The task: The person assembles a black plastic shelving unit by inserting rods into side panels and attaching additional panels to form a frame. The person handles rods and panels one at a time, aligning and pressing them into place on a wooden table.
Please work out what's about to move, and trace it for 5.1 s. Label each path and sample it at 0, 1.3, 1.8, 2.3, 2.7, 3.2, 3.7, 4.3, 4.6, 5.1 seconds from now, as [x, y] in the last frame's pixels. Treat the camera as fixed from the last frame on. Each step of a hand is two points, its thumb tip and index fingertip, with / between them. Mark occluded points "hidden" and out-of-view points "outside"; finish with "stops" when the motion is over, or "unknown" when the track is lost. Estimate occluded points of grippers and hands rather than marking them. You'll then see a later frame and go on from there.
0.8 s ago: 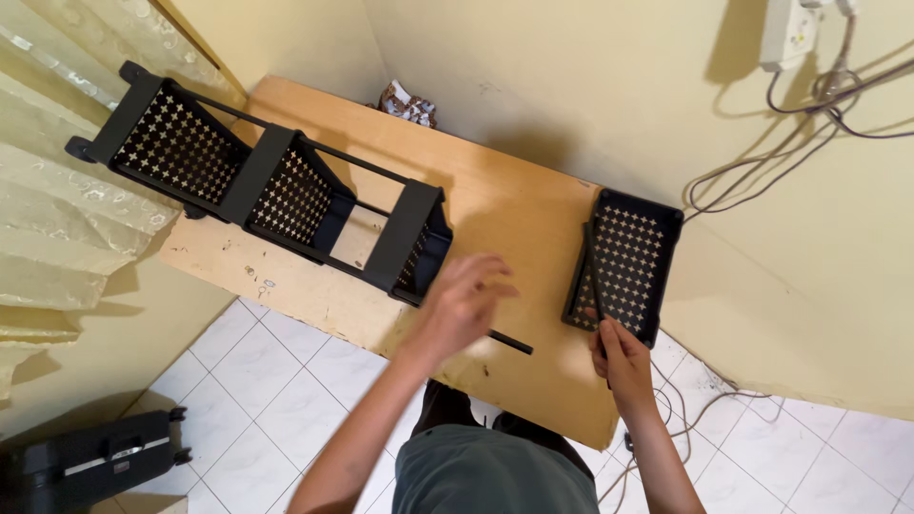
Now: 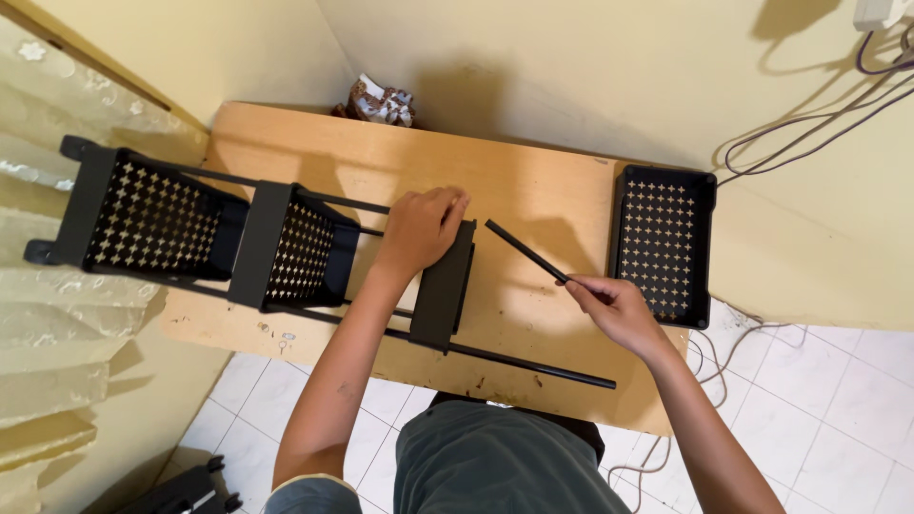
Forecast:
black rod: [550, 267] [556, 267] [558, 251] [556, 246] [557, 251] stops
left hand: [464, 200]/[460, 200] [473, 200]/[463, 209] [472, 201]/[462, 213] stops
right hand: [573, 289]/[565, 285] [571, 284]/[571, 271] [577, 263]/[571, 244] [572, 257]/[567, 238] [565, 260]/[565, 252] [561, 249]/[556, 277] [558, 258]/[571, 252] [548, 262]/[572, 261] [548, 256]/[567, 270] [545, 243]/[590, 261]

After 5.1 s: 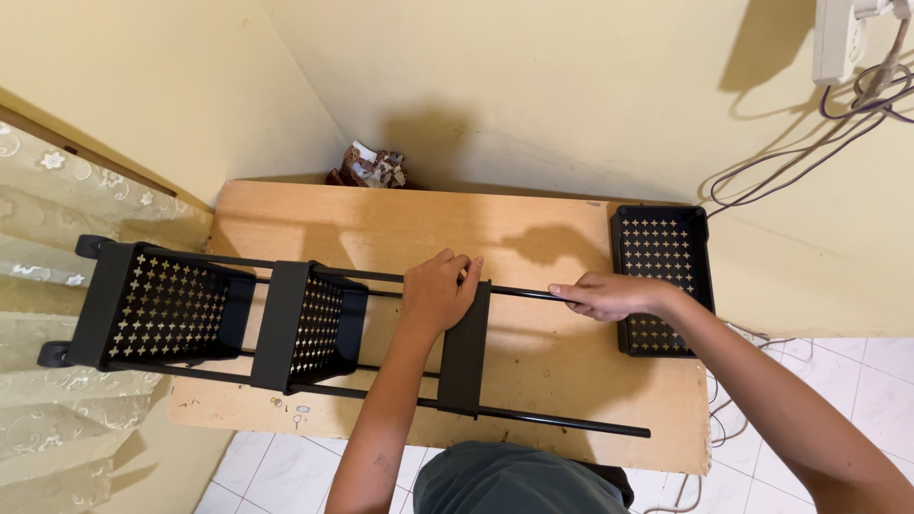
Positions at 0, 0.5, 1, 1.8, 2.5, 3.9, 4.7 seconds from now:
right hand: [552, 287]/[598, 300] [553, 313]/[561, 287] [550, 304]/[544, 286] [540, 297]/[538, 303] [562, 307]/[575, 293] [556, 304]/[582, 313] [595, 314]/[551, 294]

